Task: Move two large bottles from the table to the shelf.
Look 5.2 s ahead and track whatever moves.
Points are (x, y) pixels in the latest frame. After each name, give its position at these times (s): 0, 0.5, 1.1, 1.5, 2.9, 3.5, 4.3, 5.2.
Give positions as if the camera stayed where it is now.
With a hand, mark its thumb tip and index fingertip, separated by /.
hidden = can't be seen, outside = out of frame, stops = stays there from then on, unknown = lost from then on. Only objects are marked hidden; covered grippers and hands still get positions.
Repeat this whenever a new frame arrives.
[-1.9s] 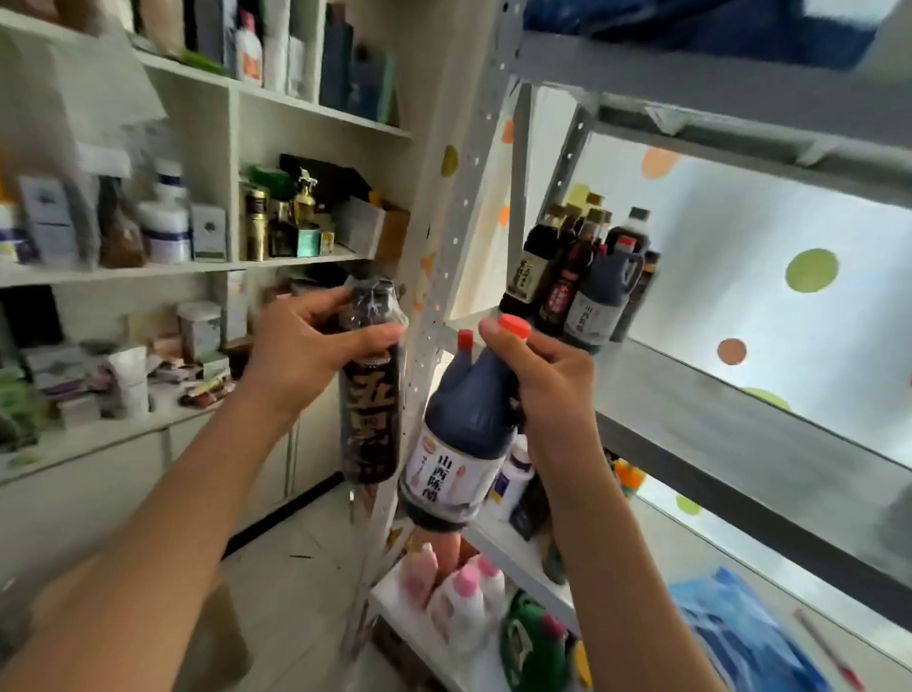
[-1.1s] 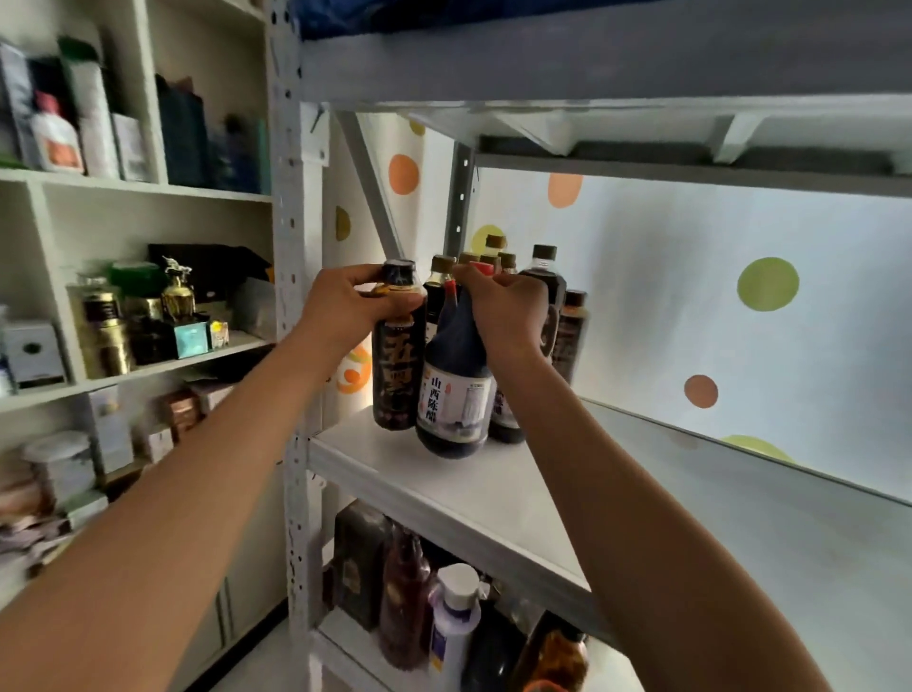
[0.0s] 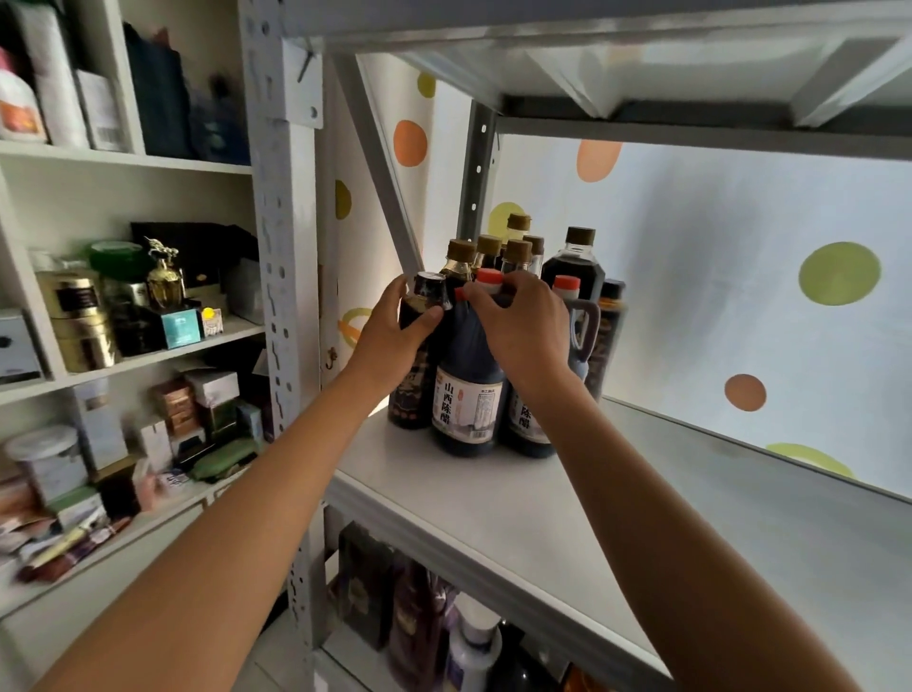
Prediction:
left hand: (439, 308)/(416, 278) (338, 484)/(315, 400) outside unknown
right hand: (472, 278)/(490, 294) (388, 460)/(407, 404) outside unknown

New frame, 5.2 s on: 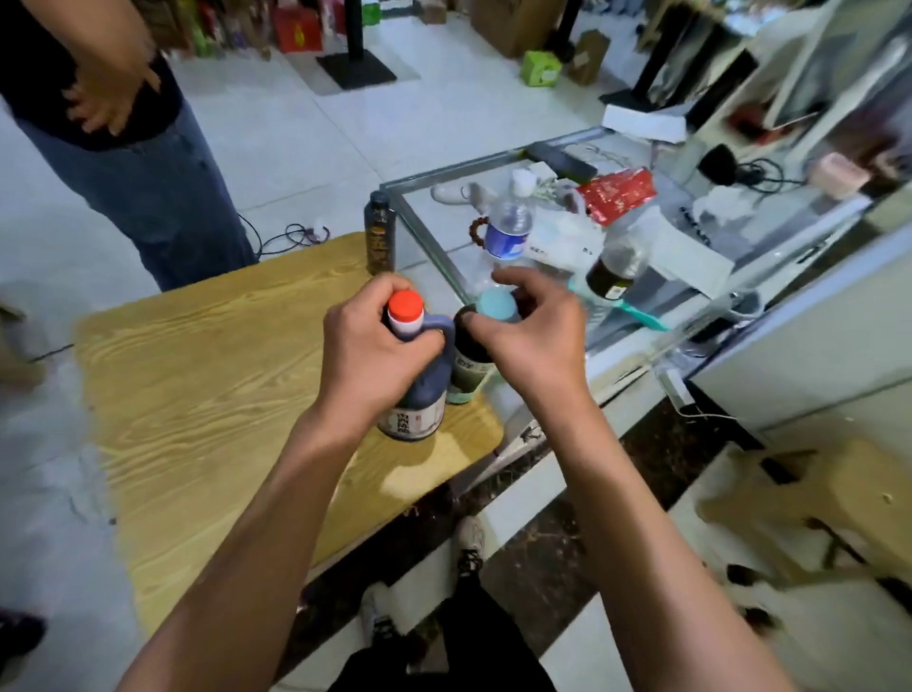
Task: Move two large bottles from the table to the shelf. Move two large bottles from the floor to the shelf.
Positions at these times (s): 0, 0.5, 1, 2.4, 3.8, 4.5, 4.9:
dark vinegar jug with red cap: (415, 371) (758, 506) outside hidden hidden hidden hidden
sauce bottle with teal cap and label: (476, 350) (858, 528) outside hidden hidden hidden hidden
left hand: (436, 327)/(420, 306) (884, 501)/(899, 471) outside unknown
right hand: (468, 316)/(489, 276) outside outside unknown

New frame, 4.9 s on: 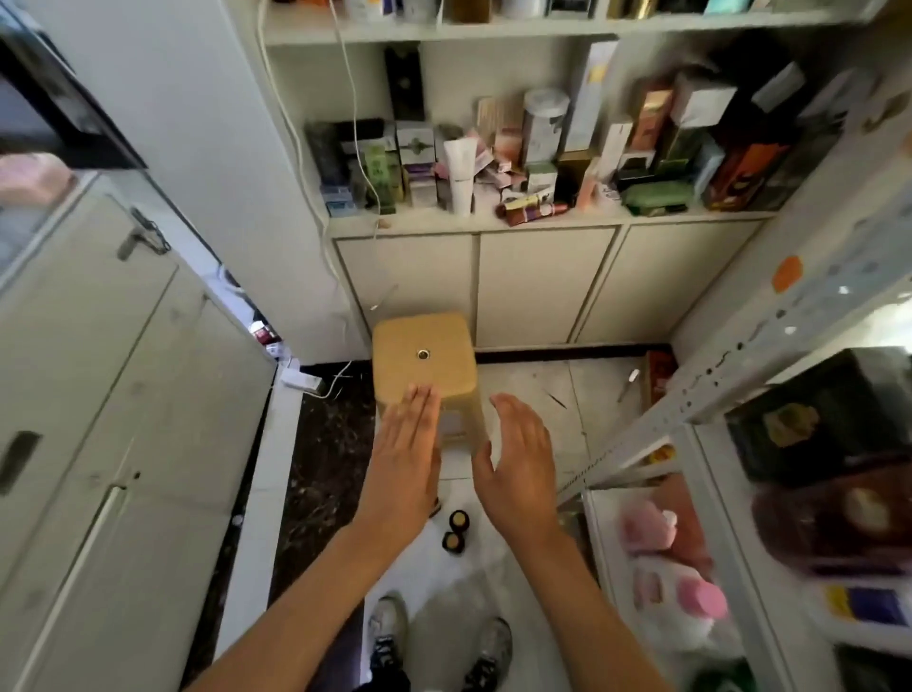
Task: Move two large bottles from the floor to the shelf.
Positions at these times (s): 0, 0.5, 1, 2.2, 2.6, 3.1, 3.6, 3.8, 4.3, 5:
dark bottle with red and yellow label: (367, 566) (367, 566) (367, 566) (386, 537) (390, 459) (442, 401) (618, 484) hidden hidden hidden
tall square bottle with maroon label: (453, 542) (453, 542) (453, 542) (442, 548) (471, 478) (525, 528) outside hidden hidden hidden
left hand: (435, 445)/(432, 389) (371, 502)/(369, 478) (367, 574)/(356, 557) (374, 545)/(375, 525) (372, 449)/(356, 420) (416, 342)/(421, 298) unknown
right hand: (486, 443)/(496, 398) (414, 505)/(416, 480) (436, 555)/(447, 533) (432, 543)/(437, 533) (457, 506)/(473, 483) (577, 499)/(648, 483) unknown

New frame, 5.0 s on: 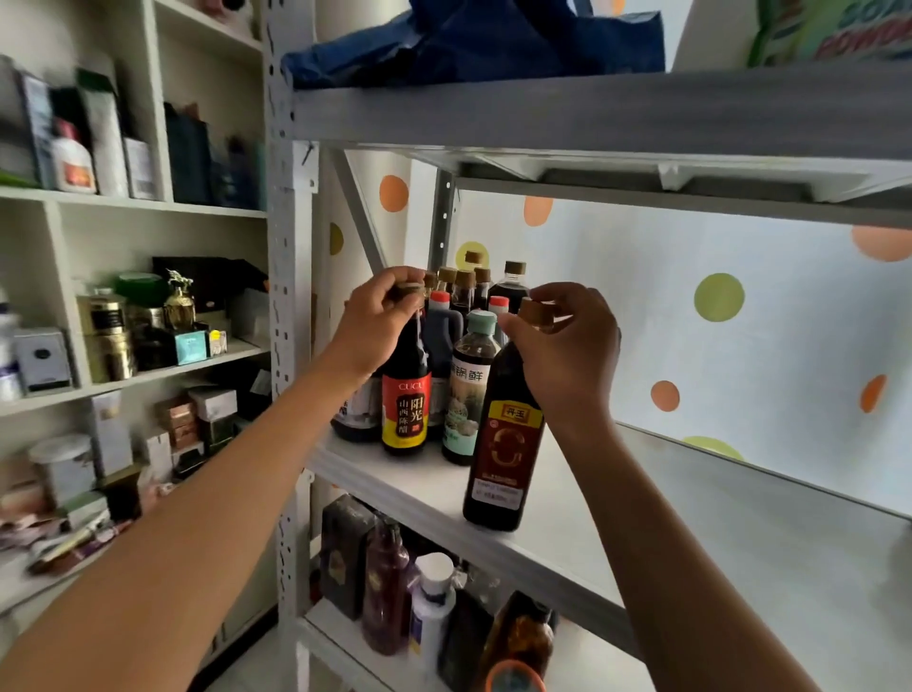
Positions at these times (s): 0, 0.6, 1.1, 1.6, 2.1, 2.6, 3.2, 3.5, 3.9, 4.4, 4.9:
tall square bottle with maroon label: (510, 421) (477, 399) (456, 397) stops
left hand: (417, 300)/(425, 282) (429, 332)/(438, 288) (418, 330)/(427, 277) (372, 334)/(369, 271) (159, 489)/(151, 429) outside/(51, 674) outside outside outside outside outside
right hand: (503, 311)/(530, 297) (482, 311)/(503, 305) (440, 301)/(466, 290) (400, 327)/(424, 277) (225, 496)/(240, 443) outside/(142, 667) outside outside outside outside outside

